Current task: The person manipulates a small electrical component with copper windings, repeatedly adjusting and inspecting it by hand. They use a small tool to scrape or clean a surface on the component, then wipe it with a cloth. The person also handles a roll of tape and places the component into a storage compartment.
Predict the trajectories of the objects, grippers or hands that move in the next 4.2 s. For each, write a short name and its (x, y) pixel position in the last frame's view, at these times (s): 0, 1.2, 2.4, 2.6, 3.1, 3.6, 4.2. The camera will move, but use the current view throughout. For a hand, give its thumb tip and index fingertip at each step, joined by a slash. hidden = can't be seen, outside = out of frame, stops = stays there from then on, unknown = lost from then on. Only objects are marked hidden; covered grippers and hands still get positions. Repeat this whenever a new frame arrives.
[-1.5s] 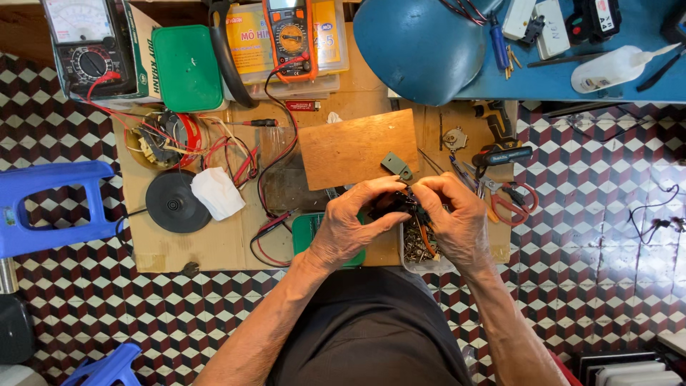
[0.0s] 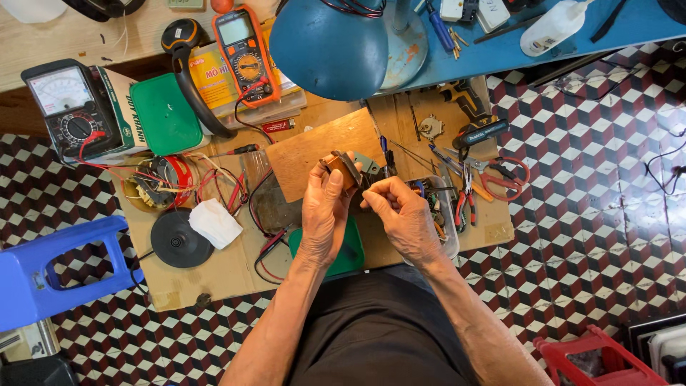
black bobbin with copper windings: (343, 170) (374, 210) (372, 189) (368, 190) (361, 198) (371, 203) (338, 189)
left hand: (334, 174)/(335, 156) (374, 224)/(379, 203) (369, 180)/(373, 178) (363, 185)/(382, 174) (365, 204)/(370, 182) (376, 212)/(382, 199) (343, 193)/(346, 184)
right hand: (368, 195)/(369, 197) (389, 191)/(392, 188) (380, 218)/(389, 199) (375, 215)/(386, 195) (375, 219)/(391, 194) (391, 239)/(398, 208) (527, 125)/(525, 117)

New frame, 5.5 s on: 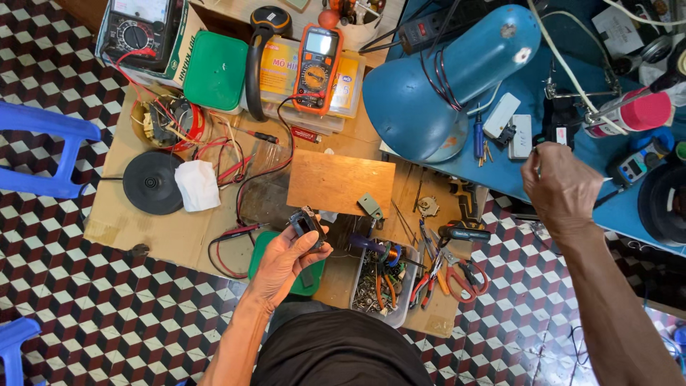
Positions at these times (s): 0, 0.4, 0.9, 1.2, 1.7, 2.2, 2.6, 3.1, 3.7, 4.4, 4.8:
black bobbin with copper windings: (307, 227) (308, 232) (290, 253) (296, 261) (308, 249) (311, 258) (319, 270) (305, 296) (300, 295) (284, 291) (264, 281)
thin metal file: (537, 163) (435, 267) (405, 253) (399, 254) (396, 249) (401, 208) hidden hidden hidden hidden hidden
wooden block with metal tab: (341, 183) (341, 183) (341, 184) (338, 186) (337, 188) (347, 189) (318, 197) (218, 212) (231, 203) stops
white and red Liver Detox box: hidden hidden hidden hidden hidden hidden hidden (323, 190) (323, 190) (277, 197) (181, 182)
left hand: (313, 234)/(320, 225) (312, 241)/(320, 228) (294, 262)/(301, 247) (299, 268)/(308, 254) (312, 259)/(321, 246) (314, 266)/(320, 248) (324, 280)/(331, 275) (311, 304)/(317, 297) (303, 303)/(312, 297) (287, 300)/(297, 292) (264, 291)/(275, 283)
right hand: (533, 151)/(539, 160) (446, 207)/(440, 203) (382, 194)/(383, 205) (374, 202)/(377, 209) (372, 206)/(379, 217) (384, 206)/(381, 209) (360, 212)/(357, 214) (230, 203)/(242, 206) (319, 215)/(329, 215) (297, 209)/(309, 222) (197, 189)/(216, 187)

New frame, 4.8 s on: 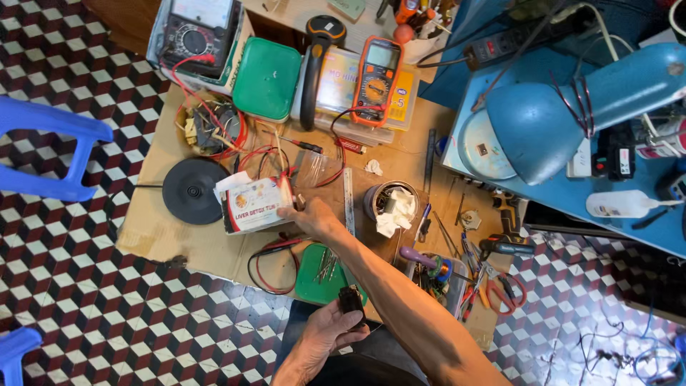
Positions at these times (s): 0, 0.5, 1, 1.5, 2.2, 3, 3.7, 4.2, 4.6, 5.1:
black bobbin with copper windings: (350, 302) (433, 202) (433, 196) (433, 190) (430, 187) stops
thin metal file: hidden (528, 272) (474, 228) (465, 187) (449, 183) (445, 179) (445, 180) (443, 174) stops
left hand: (355, 314)/(359, 304) (437, 210)/(440, 210) (438, 199)/(439, 194) (432, 194)/(429, 188) (436, 191)/(432, 181) stops
right hand: (277, 210)/(288, 206) (514, 246)/(504, 236) (473, 241)/(467, 228) (469, 215)/(475, 197) (455, 210)/(460, 192) (448, 219)/(457, 191) (448, 219)/(457, 191) (446, 216)/(454, 190) stops

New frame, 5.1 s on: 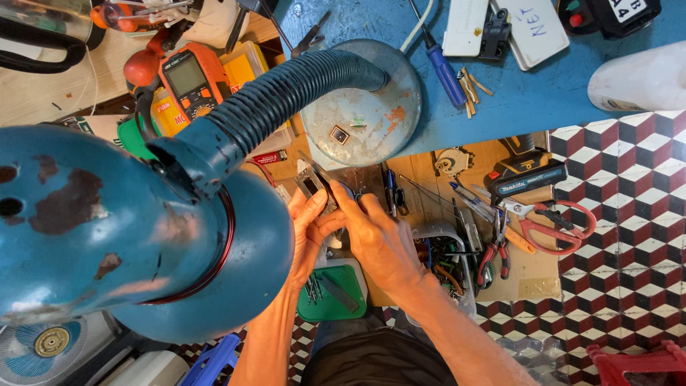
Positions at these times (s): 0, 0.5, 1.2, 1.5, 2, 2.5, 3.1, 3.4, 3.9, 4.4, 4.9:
thin metal file: (318, 170) (328, 180) (327, 168) (326, 177) (314, 164) (329, 165) (329, 174) (328, 172) (328, 175) (321, 162) (332, 177)

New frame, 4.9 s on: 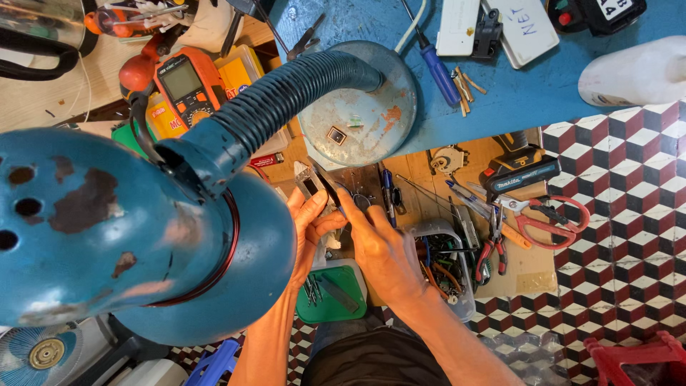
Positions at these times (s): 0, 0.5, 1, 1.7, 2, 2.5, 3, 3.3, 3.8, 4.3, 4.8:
black bobbin with copper windings: (314, 188) (315, 189) (312, 202) (350, 240) (343, 248) (313, 263) (314, 285) (324, 286) (328, 285) (330, 288) (330, 290)
thin metal file: (325, 176) (324, 177) (325, 171) (532, 155) (547, 124) (518, 116) stops
left hand: (321, 196)/(327, 181) (322, 197)/(328, 180) (311, 233)/(317, 215) (336, 246)/(358, 223) (332, 253)/(354, 228) (308, 272)/(329, 248) (313, 297)/(337, 265) (320, 308)/(338, 251) (322, 307)/(344, 249) (326, 309)/(346, 248) (328, 313)/(349, 249)
right hand: (354, 223)/(339, 186) (355, 228)/(339, 191) (368, 233)/(351, 194) (525, 200)/(517, 184) (520, 151)/(531, 135) (504, 125)/(524, 137) (326, 280)/(330, 267) (329, 271)/(340, 268) (341, 286)/(348, 270) (340, 285)/(347, 275) (342, 287)/(347, 280)

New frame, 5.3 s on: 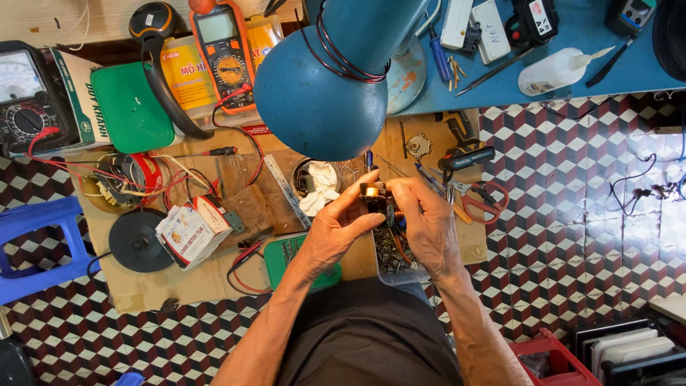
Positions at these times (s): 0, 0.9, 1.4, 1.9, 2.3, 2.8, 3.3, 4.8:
black bobbin with copper windings: (376, 200) (318, 186) (311, 210) (338, 219) (372, 219) (436, 279) outside outside
blue spool of copper wire: (401, 210) (401, 210) (395, 225) (476, 270) (547, 370) (602, 381) outside outside
left hand: (380, 220)/(376, 173) (320, 191)/(323, 172) (315, 219)/(317, 200) (342, 229)/(350, 206) (374, 229)/(380, 210) (446, 304)/(455, 254) outside outside
right hand: (399, 188)/(388, 186) (444, 228)/(442, 220) (399, 202)/(386, 212) (470, 231)/(475, 224) (533, 278)/(519, 261) (530, 291)/(552, 263) outside/(574, 346) outside

